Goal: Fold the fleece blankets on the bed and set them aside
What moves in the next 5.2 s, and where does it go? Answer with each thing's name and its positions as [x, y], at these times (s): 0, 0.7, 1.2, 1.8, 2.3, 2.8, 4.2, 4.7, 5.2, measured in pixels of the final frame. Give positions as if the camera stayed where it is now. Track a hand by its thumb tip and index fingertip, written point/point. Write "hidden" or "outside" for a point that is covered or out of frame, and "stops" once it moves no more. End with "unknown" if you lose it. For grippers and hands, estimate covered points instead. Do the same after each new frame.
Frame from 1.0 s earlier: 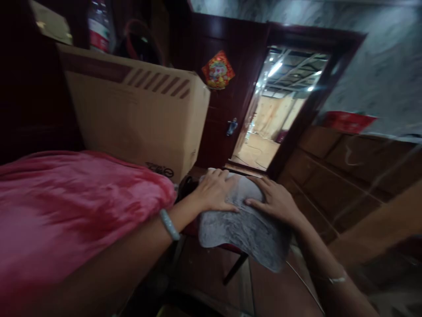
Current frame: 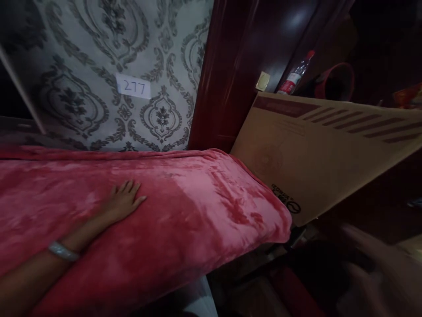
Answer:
pink-red fleece blanket: [132, 220] [128, 228] [113, 237] [118, 237] [105, 240] [112, 232] [161, 197] [166, 194] [168, 192]
left hand: [144, 195]/[139, 182] [133, 200]/[131, 188] [16, 207]/[3, 200] [56, 231]/[54, 216] [67, 266]/[77, 239] [141, 215]/[141, 196] unknown
right hand: [292, 239]/[284, 216] [152, 208]/[150, 196] [152, 208]/[150, 196] [150, 208]/[148, 196] [148, 224]/[146, 206] [185, 196]/[185, 183] [227, 185]/[229, 179] [212, 172]/[212, 167] [237, 171]/[238, 169]

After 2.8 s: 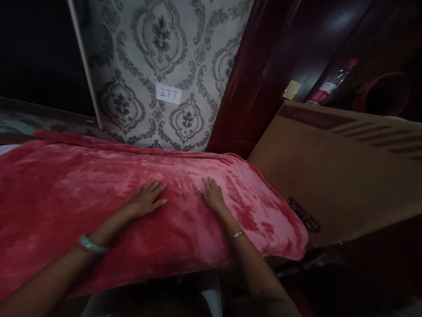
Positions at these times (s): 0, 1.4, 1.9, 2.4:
pink-red fleece blanket: [142, 211] [184, 189] [188, 187] [191, 185]
right hand: [201, 193]/[202, 181] [242, 189]/[244, 183] [228, 174]/[229, 170] [254, 177]/[254, 175]

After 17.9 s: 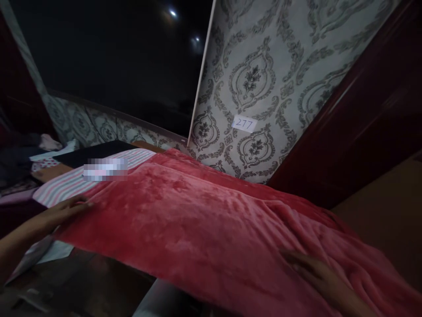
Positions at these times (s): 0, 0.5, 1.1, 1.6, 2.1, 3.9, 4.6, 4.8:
pink-red fleece blanket: [221, 233] [209, 222] [194, 213] [187, 208] [185, 206] [204, 217] stops
left hand: [99, 201]/[91, 203] [116, 185]/[116, 192] [135, 172]/[136, 177] [133, 176]/[131, 178] [140, 173]/[136, 179] unknown
right hand: [293, 265]/[282, 255] [218, 191]/[211, 188] [177, 172]/[177, 176] [168, 167]/[168, 169] [171, 169]/[170, 170] [198, 187]/[200, 188] [203, 180]/[204, 182] [202, 183]/[206, 185]

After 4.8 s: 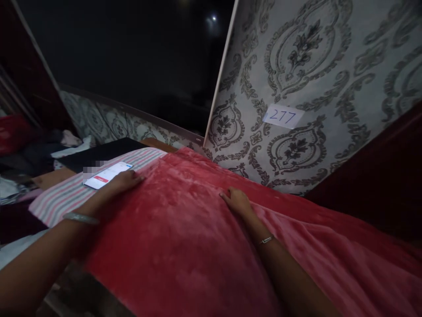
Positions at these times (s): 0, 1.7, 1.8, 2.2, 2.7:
pink-red fleece blanket: [224, 238] [220, 219] [217, 216] [215, 219] [231, 242]
right hand: [221, 193]/[226, 195] [221, 186]/[222, 186] [221, 186]/[221, 185] [223, 185]/[222, 187] [223, 184]/[227, 180]

